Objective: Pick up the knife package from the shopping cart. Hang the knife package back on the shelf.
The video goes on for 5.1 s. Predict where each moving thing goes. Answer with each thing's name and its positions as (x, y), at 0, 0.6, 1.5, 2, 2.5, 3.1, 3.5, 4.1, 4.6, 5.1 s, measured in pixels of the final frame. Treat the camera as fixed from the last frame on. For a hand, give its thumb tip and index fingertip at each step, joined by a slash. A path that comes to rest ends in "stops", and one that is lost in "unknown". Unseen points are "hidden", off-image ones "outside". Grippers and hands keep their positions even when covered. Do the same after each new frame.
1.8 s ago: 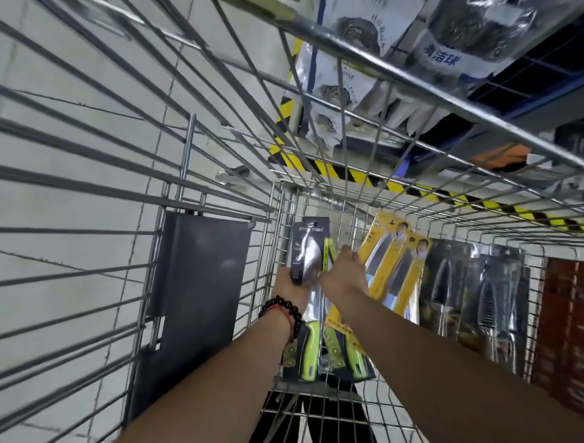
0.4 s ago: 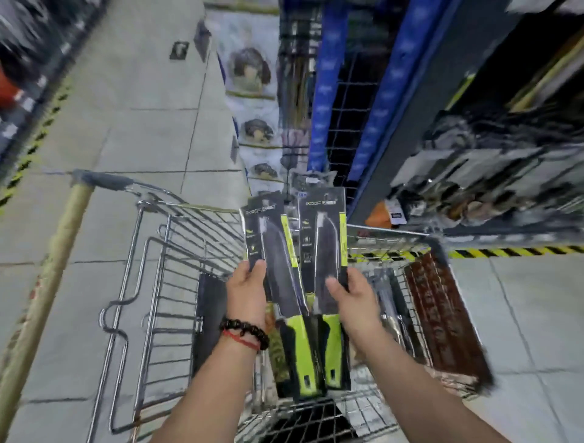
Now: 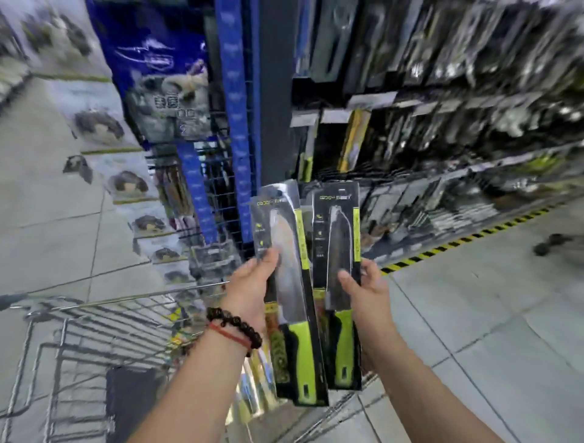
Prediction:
green-handled knife in black package: (288, 292) (496, 244) (408, 181) (371, 172) (353, 174) (339, 180) (342, 176) (344, 171) (337, 156) (333, 153)
green-handled knife in black package: (337, 285) outside (443, 163) (372, 158) (353, 150) (345, 140) (325, 127) (320, 111) stops
left hand: (281, 247)/(283, 257) (499, 209)/(493, 221) (404, 158)/(399, 173) (363, 159)/(363, 166) (351, 162)/(346, 179) (333, 176)/(336, 180) (336, 172)/(337, 174) (340, 164)/(337, 169) (301, 132)/(276, 111) (285, 140)/(268, 110)
right hand: (338, 274)/(343, 262) (572, 234)/(556, 227) (421, 175)/(420, 175) (358, 157)/(346, 169) (334, 161)/(331, 164) (329, 152)/(326, 153) (316, 142)/(314, 144) (341, 155)/(338, 156) (330, 143)/(332, 142) (328, 138)/(323, 136)

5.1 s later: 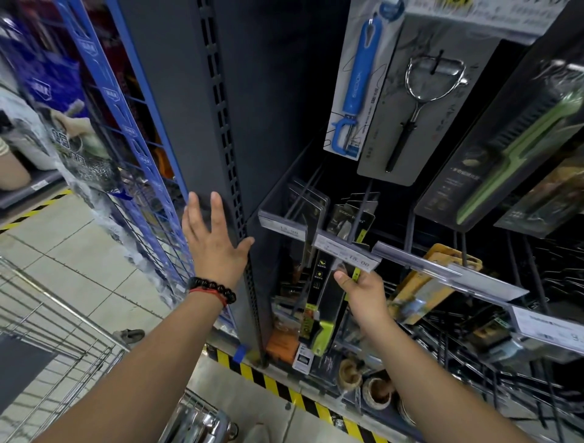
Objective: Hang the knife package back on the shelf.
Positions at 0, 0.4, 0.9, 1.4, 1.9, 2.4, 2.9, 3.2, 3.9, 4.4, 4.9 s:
green-handled knife in black package: (328, 298) (331, 301) (332, 298) (332, 300) (329, 303) (323, 302) (322, 304) (317, 314) (322, 318) (336, 282) (339, 253)
right hand: (336, 270)/(336, 261) (337, 276)/(337, 268) (339, 269)/(342, 258) (336, 266)/(338, 255) (338, 271)/(339, 258) (334, 269)/(333, 263) (335, 266)/(335, 258) (328, 268)/(329, 282) (337, 266)/(339, 256) (342, 264)/(342, 262) (339, 243)/(354, 238)

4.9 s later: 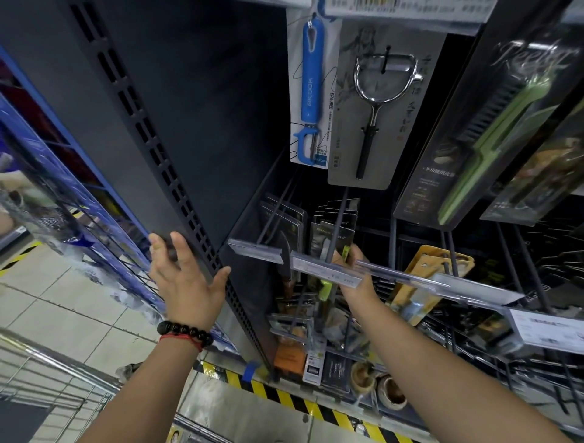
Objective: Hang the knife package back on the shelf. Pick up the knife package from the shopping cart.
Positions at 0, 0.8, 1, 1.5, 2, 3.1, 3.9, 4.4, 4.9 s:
left hand: (227, 267)/(175, 227) (215, 375)/(213, 343) outside/(147, 408) outside outside outside outside outside outside
right hand: (324, 256)/(341, 246) (268, 348)/(264, 344) (206, 411)/(200, 414) outside outside outside outside outside outside

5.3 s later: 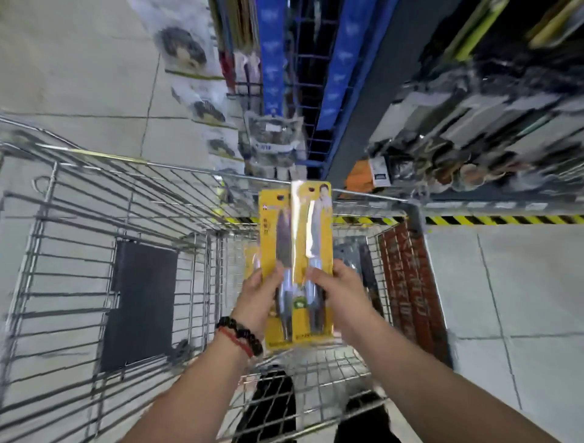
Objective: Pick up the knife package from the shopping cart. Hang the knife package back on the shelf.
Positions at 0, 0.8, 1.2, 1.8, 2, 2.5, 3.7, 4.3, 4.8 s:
blue-handled knife in yellow package: (276, 268) outside outside outside outside outside outside outside outside
blue-handled knife in yellow package: (312, 262) hidden hidden hidden hidden outside outside outside outside
left hand: (283, 261)/(285, 262) outside outside outside outside outside outside outside outside
right hand: (304, 273)/(305, 267) outside outside outside outside outside outside outside outside

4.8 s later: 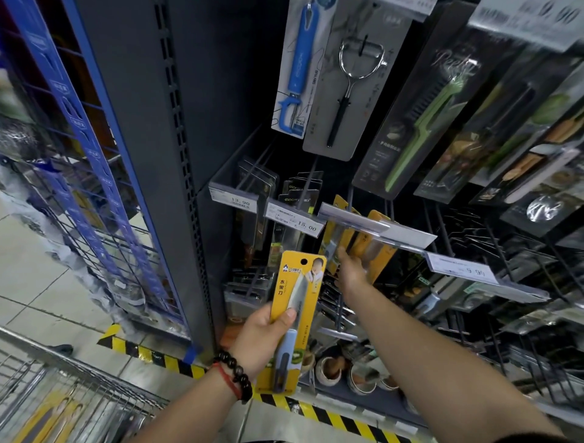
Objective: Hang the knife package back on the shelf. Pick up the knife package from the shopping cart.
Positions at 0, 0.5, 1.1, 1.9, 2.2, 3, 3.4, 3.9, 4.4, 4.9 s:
blue-handled knife in yellow package: (291, 322) (316, 314) (325, 272) (329, 267) (330, 274) (334, 240) (330, 244) stops
blue-handled knife in yellow package: (335, 237) (342, 199) (342, 199) (342, 199) (342, 199) (342, 199) hidden hidden hidden hidden
left hand: (294, 309)/(302, 308) (320, 301)/(324, 296) (280, 306)/(269, 278) (310, 222)/(303, 198) (310, 221)/(302, 200) (306, 224)/(303, 199) (285, 267)/(285, 243) outside/(205, 432) outside outside
right hand: (339, 243)/(340, 252) (329, 279)/(323, 279) (336, 250)/(330, 247) (339, 249)/(334, 248) (346, 237)/(341, 239) (346, 231)/(350, 231) (341, 269)/(340, 261) (262, 410)/(255, 407) outside outside

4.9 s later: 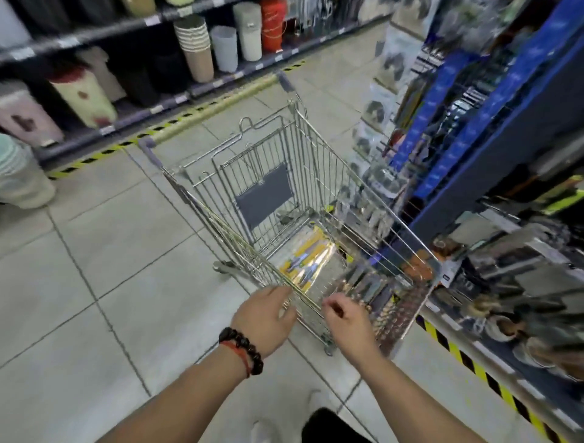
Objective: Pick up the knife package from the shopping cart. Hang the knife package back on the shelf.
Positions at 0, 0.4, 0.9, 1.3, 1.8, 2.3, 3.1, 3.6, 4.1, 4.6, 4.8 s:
blue-handled knife in yellow package: (302, 254) (302, 254) (302, 254) (306, 251) (297, 246) (299, 185) (395, 302) outside outside outside outside
blue-handled knife in yellow package: (313, 264) (313, 264) (313, 264) (318, 262) (307, 257) (332, 211) (419, 412) outside outside outside outside
left hand: (292, 300)/(293, 284) (276, 220)/(279, 213) (292, 223)/(292, 221) (301, 252)/(298, 247) (294, 242)/(297, 244) (309, 176)/(309, 176) (413, 305)/(423, 306) outside outside outside outside
right hand: (324, 307)/(318, 308) (294, 239)/(289, 234) (302, 239)/(303, 239) (303, 261)/(319, 264) (302, 255)/(302, 257) (326, 199)/(336, 204) (424, 394)/(433, 393) outside outside outside outside

